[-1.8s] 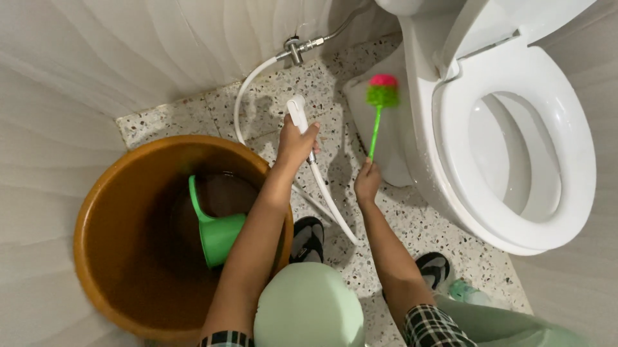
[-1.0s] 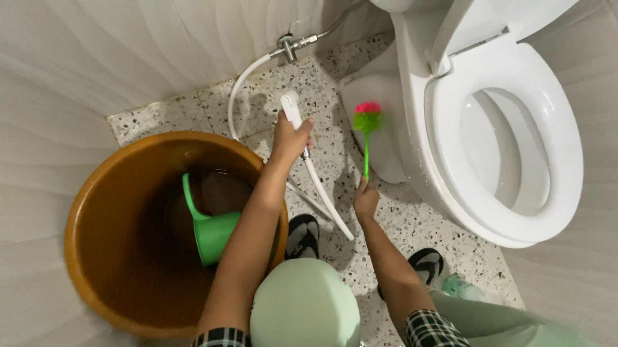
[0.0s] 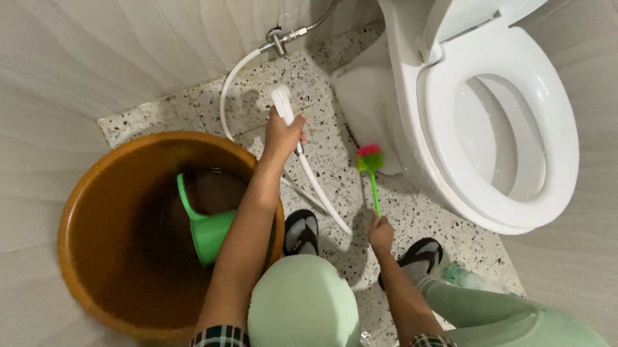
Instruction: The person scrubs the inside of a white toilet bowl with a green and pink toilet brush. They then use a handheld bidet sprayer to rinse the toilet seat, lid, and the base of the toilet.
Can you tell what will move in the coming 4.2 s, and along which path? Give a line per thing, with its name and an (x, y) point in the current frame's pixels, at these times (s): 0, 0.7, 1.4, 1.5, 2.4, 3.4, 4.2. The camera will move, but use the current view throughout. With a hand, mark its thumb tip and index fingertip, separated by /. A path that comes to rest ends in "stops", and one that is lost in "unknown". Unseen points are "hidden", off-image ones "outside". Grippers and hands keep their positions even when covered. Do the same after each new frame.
green and pink toilet brush: (373, 175) (369, 178) (371, 185) (376, 193) (364, 126) (359, 154) (363, 178)
right hand: (375, 213)/(375, 224) (370, 213)/(369, 224) (372, 220)/(372, 235) (374, 225)/(372, 236) (358, 170)/(354, 179) (357, 192)/(355, 201) (362, 210)/(357, 220)

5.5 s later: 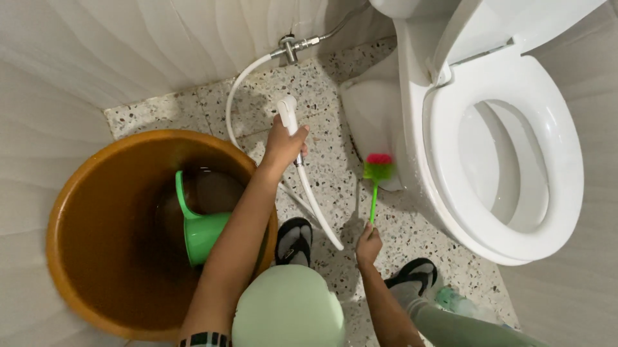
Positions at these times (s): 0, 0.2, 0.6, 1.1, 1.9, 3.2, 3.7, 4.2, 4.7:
green and pink toilet brush: (376, 185) (371, 127) (376, 181) (368, 193) (470, 252) (404, 242) (360, 209) (373, 201) (370, 203)
white handheld bidet sprayer: (289, 117) (285, 117) (286, 116) (286, 112) (322, 135) (368, 168) (379, 160) (390, 153) (396, 145)
left hand: (306, 127)/(292, 118) (304, 127)/(290, 123) (304, 124)/(291, 117) (304, 124)/(294, 119) (340, 147)/(330, 147) (383, 182)/(371, 172) (396, 176)/(383, 168) (408, 175)/(396, 167) (413, 168)/(396, 143)
right hand: (368, 216)/(365, 223) (363, 170)/(360, 175) (376, 217)/(373, 229) (373, 227)/(372, 242) (446, 273)/(433, 274) (382, 258)/(368, 266) (354, 226)/(345, 233) (363, 208)/(357, 210) (351, 211)/(348, 215)

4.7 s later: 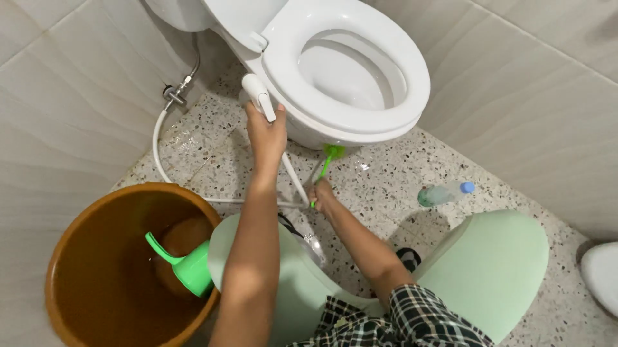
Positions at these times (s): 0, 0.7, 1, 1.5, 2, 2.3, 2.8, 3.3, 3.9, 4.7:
green and pink toilet brush: (327, 164) (331, 157) (334, 156) (326, 153) (320, 157) (322, 158) (334, 149) (342, 160) (334, 157) (315, 162)
white handheld bidet sprayer: (260, 98) (265, 102) (264, 98) (266, 100) (272, 96) (278, 97) (278, 96) (280, 99) (280, 96) (262, 99)
left hand: (282, 107)/(262, 97) (283, 112)/(266, 108) (283, 111)/(266, 104) (285, 111)/(267, 103) (289, 108)/(272, 99) (294, 109)/(276, 102) (295, 109)/(278, 101) (296, 111)/(278, 101) (297, 112)/(279, 101) (277, 113)/(258, 107)
right hand: (317, 179)/(316, 184) (319, 165)/(322, 168) (331, 170)/(328, 167) (352, 172)/(357, 169) (338, 171)/(345, 170) (338, 169)/(345, 170) (353, 165)/(364, 165) (366, 174)/(379, 175) (359, 168)/(372, 170) (330, 176)/(335, 176)

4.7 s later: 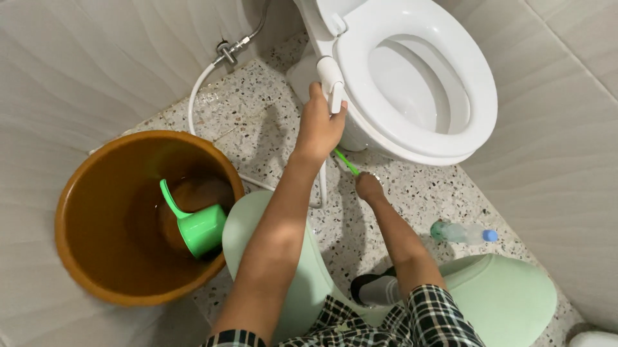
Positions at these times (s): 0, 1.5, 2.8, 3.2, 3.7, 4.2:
green and pink toilet brush: (344, 159) (359, 171) (367, 168) (363, 168) (369, 168) (370, 170)
right hand: (355, 177)/(360, 178) (374, 199)/(378, 206) (363, 176)/(351, 184) (359, 180)/(346, 189) (369, 176)/(360, 185) (366, 179)/(357, 191)

